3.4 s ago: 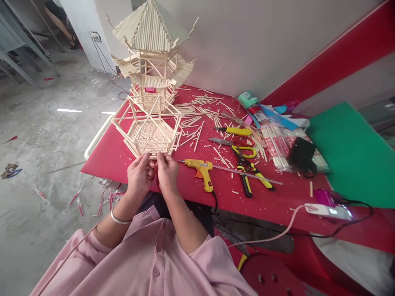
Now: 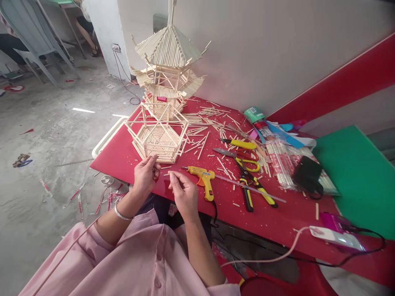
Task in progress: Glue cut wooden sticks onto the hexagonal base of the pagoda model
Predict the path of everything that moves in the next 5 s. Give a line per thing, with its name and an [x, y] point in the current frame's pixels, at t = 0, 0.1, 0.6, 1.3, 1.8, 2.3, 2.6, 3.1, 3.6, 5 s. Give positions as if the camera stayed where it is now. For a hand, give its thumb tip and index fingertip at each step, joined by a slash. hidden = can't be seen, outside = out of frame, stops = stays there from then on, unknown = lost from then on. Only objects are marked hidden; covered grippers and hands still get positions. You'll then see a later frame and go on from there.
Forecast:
short wooden stick: [169, 174] [169, 174] [170, 175] [219, 148] hidden hidden hidden hidden hidden hidden
long wooden stick: [203, 146] [203, 146] [203, 146] [203, 146] [202, 140] [172, 171] [169, 167] [167, 161] stops
left hand: [159, 154]/[157, 159] [159, 154]/[157, 160] [160, 156]/[157, 164] [180, 169]/[179, 172] [179, 172]/[178, 175] [170, 172]/[173, 170] [161, 159]/[163, 168] [159, 154]/[162, 160] [157, 152]/[160, 157] [155, 151]/[158, 155]
right hand: [171, 174]/[167, 173] [171, 175]/[167, 174] [172, 176]/[168, 174] [217, 151]/[217, 153] [202, 152]/[205, 148] [196, 181]/[188, 172] [183, 170]/[180, 165] [179, 162]/[178, 159] [176, 159]/[179, 160] [171, 160]/[177, 160]

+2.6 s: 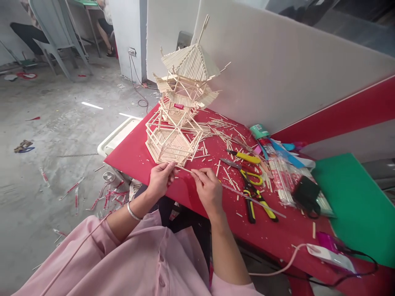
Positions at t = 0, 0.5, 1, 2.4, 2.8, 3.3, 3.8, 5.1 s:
long wooden stick: [184, 169] [181, 163] [180, 162] [179, 162] [178, 163] [178, 162] [178, 163] [187, 172]
left hand: [177, 161]/[175, 170] [174, 156]/[174, 163] [173, 154]/[173, 159] [171, 153]/[171, 157] [170, 153]/[170, 157] [170, 153]/[171, 157] [170, 152]/[171, 157] [175, 170]/[181, 171]
right hand: [194, 174]/[190, 169] [191, 166]/[189, 163] [188, 163]/[190, 164] [184, 164]/[188, 164] [183, 164]/[188, 164] [183, 164]/[188, 164] [183, 163]/[188, 164] [184, 172]/[188, 172]

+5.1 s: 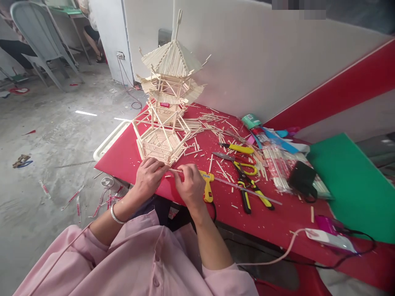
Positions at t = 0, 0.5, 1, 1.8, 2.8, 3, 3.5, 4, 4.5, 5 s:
black and yellow pliers: [248, 187] [248, 187] [248, 187] [247, 185] [252, 177] [253, 174] [240, 174] [244, 181] [239, 177] [240, 180]
long wooden stick: [174, 170] [192, 183] [207, 184] [216, 171] [243, 150] [244, 147] [245, 154] [253, 165] [241, 159] [235, 156]
left hand: [164, 169]/[171, 169] [183, 181]/[188, 181] [192, 182]/[196, 185] [203, 176]/[206, 178] [233, 159]/[231, 163] [229, 157]/[229, 161] [224, 161]/[225, 169] [231, 169]/[232, 172] [223, 167]/[218, 178] [223, 166]/[215, 174]
right hand: [174, 170]/[178, 169] [195, 184]/[199, 185] [210, 189]/[218, 183] [256, 191]/[258, 190] unknown

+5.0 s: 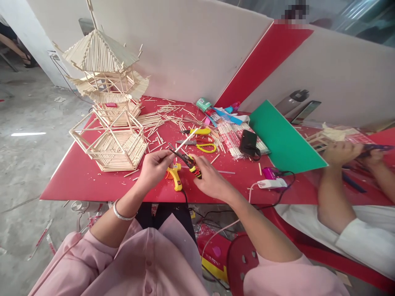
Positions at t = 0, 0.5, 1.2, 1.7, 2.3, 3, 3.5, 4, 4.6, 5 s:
yellow hot glue gun: [175, 173] [175, 173] [175, 173] [169, 170] [180, 169] [179, 171] [177, 179] [155, 174] [176, 177] [176, 177]
black and yellow pliers: [191, 164] [204, 164] [198, 157] [195, 160] stops
long wooden stick: [185, 142] [167, 153] [152, 175] [122, 176] [123, 172] [128, 174] [128, 174] [125, 172] [123, 177] [145, 176]
left hand: [176, 155]/[173, 165] [169, 154]/[171, 157] [151, 167]/[148, 168] [119, 171]/[118, 175] [117, 164]/[116, 168] [117, 163]/[117, 166] [117, 163]/[118, 166] [117, 162]/[119, 166] [120, 171]/[120, 176] [148, 179]/[151, 178]
right hand: [194, 175]/[188, 156] [209, 184]/[200, 179] [197, 165]/[202, 149] [171, 181]/[178, 173] [175, 180]/[182, 177] [172, 180]/[178, 180] [162, 183]/[176, 187] [144, 180]/[158, 178] [167, 182]/[179, 186] [185, 166]/[189, 164]

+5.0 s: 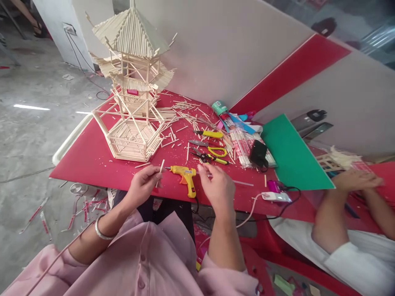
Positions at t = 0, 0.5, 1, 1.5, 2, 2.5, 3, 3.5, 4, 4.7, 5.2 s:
yellow-handled scissors: [212, 149] [210, 147] [219, 136] [184, 179] [183, 180] [194, 170] [206, 164] [206, 164] [207, 166] [203, 160] [211, 150]
long wooden stick: [160, 170] [164, 166] [160, 162] [162, 163] [170, 162] [186, 147] [194, 139] [194, 140] [196, 141] [194, 138] [192, 138]
left hand: [165, 174]/[166, 173] [167, 168]/[167, 171] [164, 165]/[164, 160] [165, 166]/[166, 164] [173, 164]/[174, 164] [191, 148]/[191, 146] [199, 140]/[197, 143] [199, 142]/[197, 146] [201, 142]/[199, 144] [202, 138]/[197, 140] [198, 138]/[193, 140]
right hand: [199, 166]/[201, 164] [213, 153]/[211, 145] [219, 141]/[225, 137] [178, 183]/[189, 177] [178, 180]/[186, 176] [194, 169]/[197, 170] [204, 162]/[208, 162] [206, 164]/[209, 163] [208, 164]/[209, 166] [204, 161]/[209, 158] [210, 151]/[213, 155]

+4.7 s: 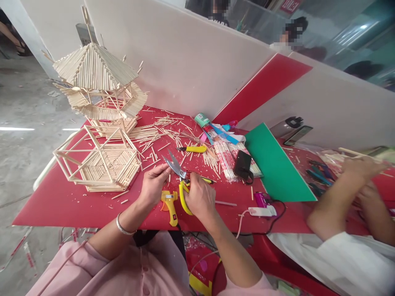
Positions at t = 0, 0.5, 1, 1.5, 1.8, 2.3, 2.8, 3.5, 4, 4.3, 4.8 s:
yellow hot glue gun: [170, 201] [170, 201] [170, 201] [172, 198] [176, 194] [172, 197] [155, 201] [146, 199] [117, 191] [112, 193] [109, 194]
yellow-handled scissors: [184, 182] [193, 168] [197, 169] stops
long wooden stick: [168, 167] [165, 168] [119, 208] [101, 192] [104, 193] [103, 192] [103, 191] [102, 192] [91, 198] [87, 193] [84, 189]
left hand: [174, 169]/[172, 167] [169, 170]/[168, 168] [111, 196]/[112, 199] [95, 188]/[99, 191] [95, 185]/[97, 190] [96, 184]/[96, 190] [95, 185]/[97, 190] [95, 187]/[98, 191] [91, 193]/[99, 194] [91, 190]/[98, 192] [89, 188]/[97, 190]
right hand: [184, 184]/[189, 181] [192, 171]/[196, 173] [178, 204]/[183, 203] [173, 210]/[179, 207] [176, 206]/[182, 202] [167, 210]/[173, 207] [149, 218]/[157, 211] [138, 209]/[149, 211] [116, 195]/[122, 191] [116, 196]/[118, 191] [114, 196]/[115, 193]

